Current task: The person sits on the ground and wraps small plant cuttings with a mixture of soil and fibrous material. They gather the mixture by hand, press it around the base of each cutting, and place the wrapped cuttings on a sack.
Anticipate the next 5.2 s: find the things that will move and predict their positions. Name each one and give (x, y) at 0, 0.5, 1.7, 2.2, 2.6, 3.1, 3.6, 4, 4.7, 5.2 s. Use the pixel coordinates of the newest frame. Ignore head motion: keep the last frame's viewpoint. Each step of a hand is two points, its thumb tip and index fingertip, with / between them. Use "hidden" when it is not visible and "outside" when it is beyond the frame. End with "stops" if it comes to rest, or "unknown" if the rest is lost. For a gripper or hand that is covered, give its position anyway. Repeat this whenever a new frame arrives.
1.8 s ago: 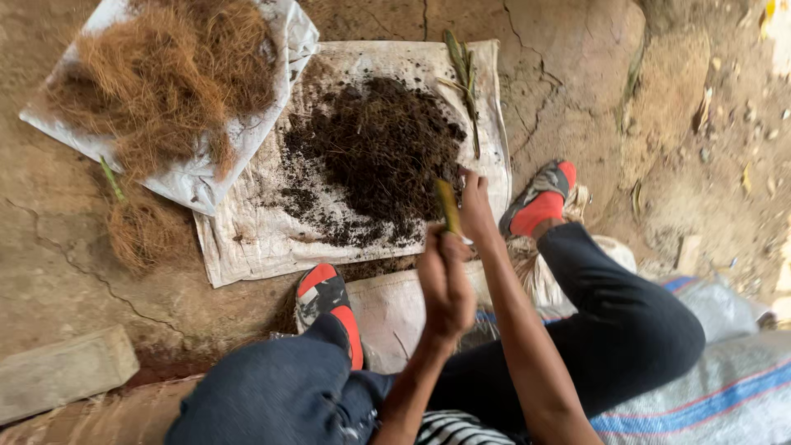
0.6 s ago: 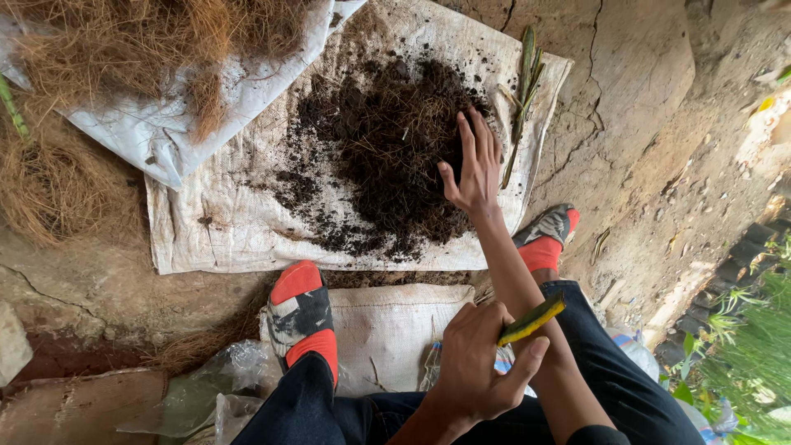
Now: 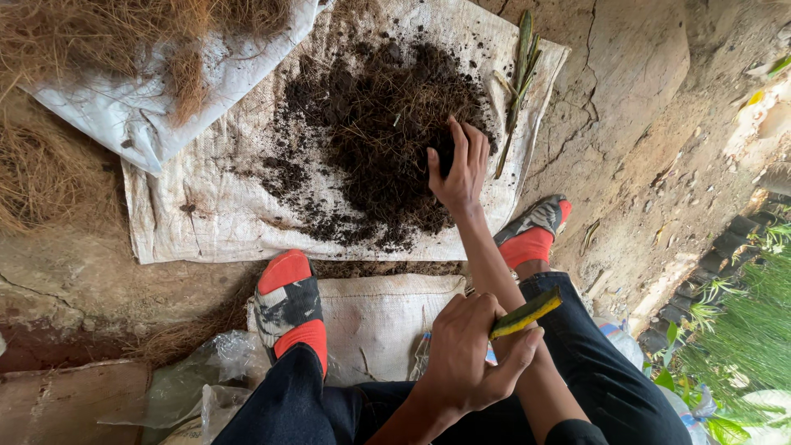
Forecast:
green leaf cutting with yellow edges: (525, 314) (527, 306) (555, 316) (619, 384) (615, 376) stops
left hand: (538, 333)/(500, 336) (532, 319)/(500, 328) (567, 363)/(532, 344) (613, 429)/(578, 406) (611, 417)/(576, 397) (608, 415)/(575, 398) (607, 415)/(578, 399) (604, 413)/(574, 400) stops
right hand: (431, 140)/(454, 112) (447, 125)/(456, 119) (437, 184)/(472, 148) (442, 167)/(468, 156) (437, 176)/(472, 163) (444, 182)/(465, 175) (542, 201)/(518, 181) (462, 186)/(470, 182) (460, 190)/(474, 161) (449, 168)/(482, 138)

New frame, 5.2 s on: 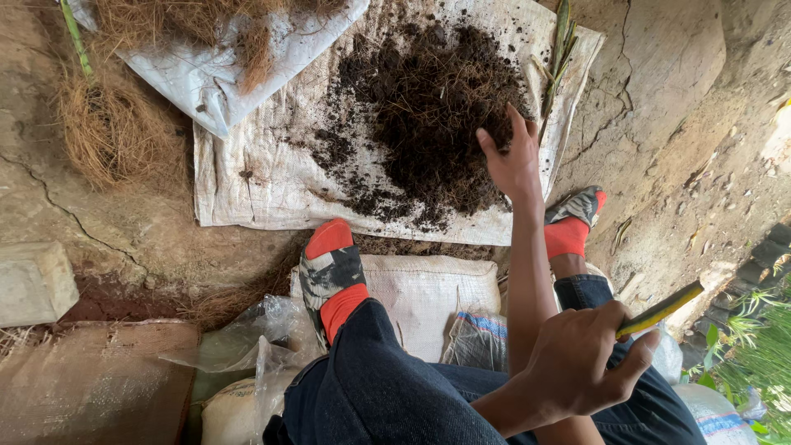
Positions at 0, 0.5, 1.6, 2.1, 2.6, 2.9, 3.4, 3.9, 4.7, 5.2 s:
green leaf cutting with yellow edges: (660, 309) (658, 309) (514, 245) (522, 234) (529, 238) (532, 235) (530, 218) (554, 236) (559, 233) (578, 237)
clump of dark fibrous soil: hidden (504, 144) (690, 284) (584, 267) (572, 283) (570, 275) (555, 285) (576, 298) (557, 291) (566, 293)
left hand: (655, 344)/(616, 340) (654, 345)/(616, 342) (526, 266)/(550, 233) (529, 252)/(556, 221) (529, 255)/(572, 235) (526, 257)/(572, 234) (540, 258)/(558, 246) (582, 284)/(580, 243) (555, 266)/(587, 254) (558, 272)/(578, 236)
right hand: (480, 133)/(513, 103) (478, 147)/(515, 119) (674, 290)/(647, 241) (571, 287)/(589, 242) (575, 313)/(582, 270) (562, 303)/(576, 248) (573, 310)/(575, 264) (593, 322)/(600, 289) (686, 286)/(685, 285) (607, 287)/(603, 268)

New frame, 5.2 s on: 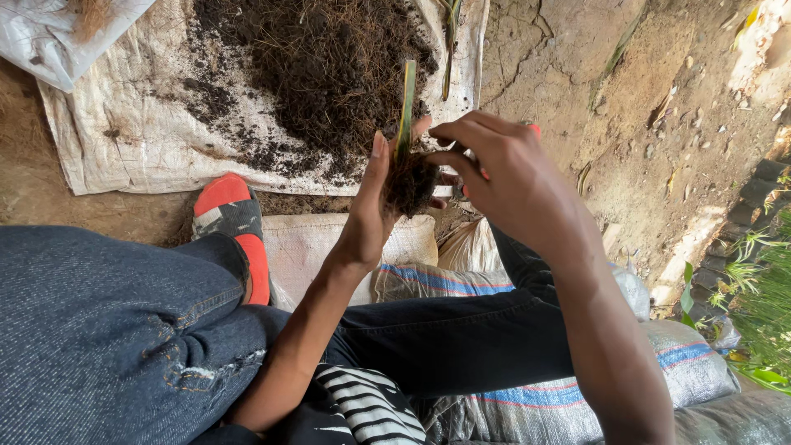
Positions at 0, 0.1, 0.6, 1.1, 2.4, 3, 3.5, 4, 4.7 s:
green leaf cutting with yellow edges: (407, 111) (410, 114) (420, 109) (427, 117) (420, 123) (428, 126) (384, 110) (367, 113) (358, 108)
clump of dark fibrous soil: (412, 182) (412, 187) (420, 179) (420, 172) (416, 176) (417, 177) (406, 176) (408, 174) (405, 162)
left hand: (374, 145)/(426, 122) (374, 150)/(426, 121) (393, 158)/(409, 135) (440, 174)/(447, 166) (437, 184)/(430, 174) (436, 172)/(435, 178) (414, 153)/(429, 155) (395, 150)/(422, 146) (429, 168)/(418, 145)
right hand: (442, 160)/(436, 140) (430, 175)/(425, 154) (443, 150)/(444, 146) (461, 129)/(461, 129) (415, 179)/(422, 159) (438, 148)/(443, 147) (493, 138)/(490, 130) (419, 182)/(420, 138) (444, 146)/(443, 135)

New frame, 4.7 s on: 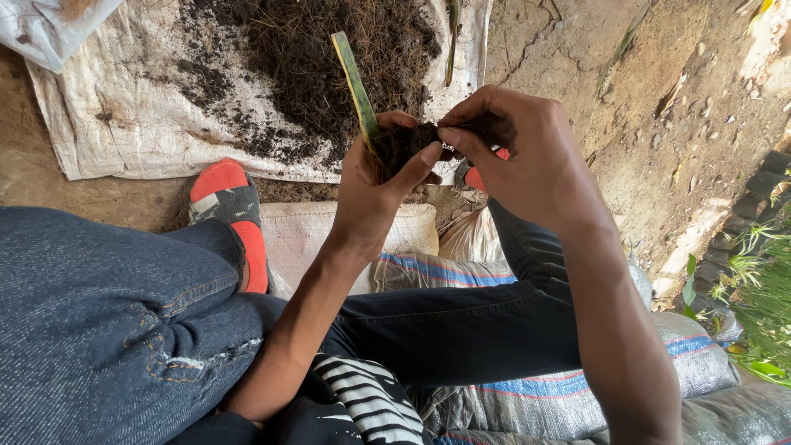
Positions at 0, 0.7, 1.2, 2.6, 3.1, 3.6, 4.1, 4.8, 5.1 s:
green leaf cutting with yellow edges: (356, 90) (338, 86) (362, 87) (356, 102) (373, 107) (317, 82) (274, 69) (410, 91) (422, 98)
clump of dark fibrous soil: (405, 148) (402, 143) (413, 152) (396, 141) (402, 147) (348, 113) (343, 103) (439, 142) (449, 151)
left hand: (430, 155)/(419, 130) (406, 138)/(408, 116) (444, 167)/(427, 130) (420, 138)/(412, 129) (429, 139)/(415, 127) (362, 96)/(355, 86) (309, 104)/(352, 77) (381, 128)/(441, 103) (389, 131)/(457, 108)
right hand: (445, 132)/(445, 120) (470, 134)/(470, 124) (468, 121)/(462, 118) (565, 27)/(532, 33) outside outside outside (432, 176)/(445, 106) (462, 181)/(463, 130)

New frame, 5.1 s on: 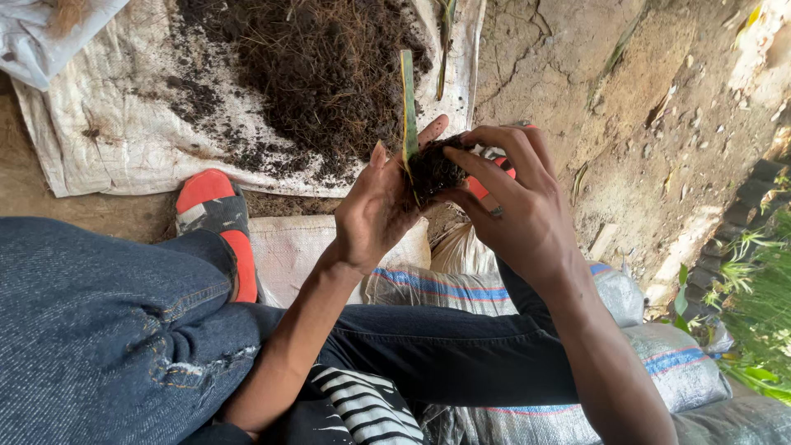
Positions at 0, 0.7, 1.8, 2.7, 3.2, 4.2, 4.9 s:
green leaf cutting with yellow edges: (409, 117) (389, 112) (410, 117) (449, 119) (396, 124) outside (121, 132)
clump of dark fibrous soil: (436, 169) (429, 162) (427, 173) (443, 157) (415, 208) (354, 48) hidden
left hand: (375, 151)/(444, 125) (378, 160)/(432, 129) (401, 166)/(397, 125) (349, 133)/(349, 82) (385, 144)/(404, 145) outside (197, 156)/(185, 143)
right hand: (449, 199)/(449, 150) (458, 167)/(460, 160) (437, 133)/(405, 141) (468, 118)/(435, 126) (389, 179)/(384, 196) (352, 46)/outside (367, 173)/(376, 145)

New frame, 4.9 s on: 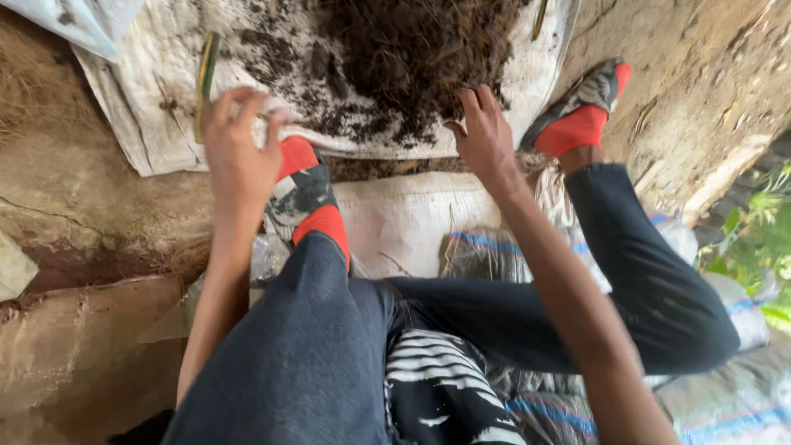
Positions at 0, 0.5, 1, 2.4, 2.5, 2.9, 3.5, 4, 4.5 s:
left hand: (281, 117)/(268, 102) (314, 136)/(310, 133) (451, 154)/(462, 94) (451, 105)/(442, 120) (454, 108)/(448, 98) (424, 144)/(430, 127) (341, 109)/(322, 69) (362, 110)/(337, 63) (353, 97)/(333, 60)
right hand: (446, 122)/(459, 89) (461, 110)/(467, 108) (507, 115)/(505, 113) (602, 122)/(580, 128) (613, 125)/(603, 126) (429, 76)/(440, 75) (414, 168)/(433, 168) (411, 169)/(426, 175) (423, 170)/(435, 168)

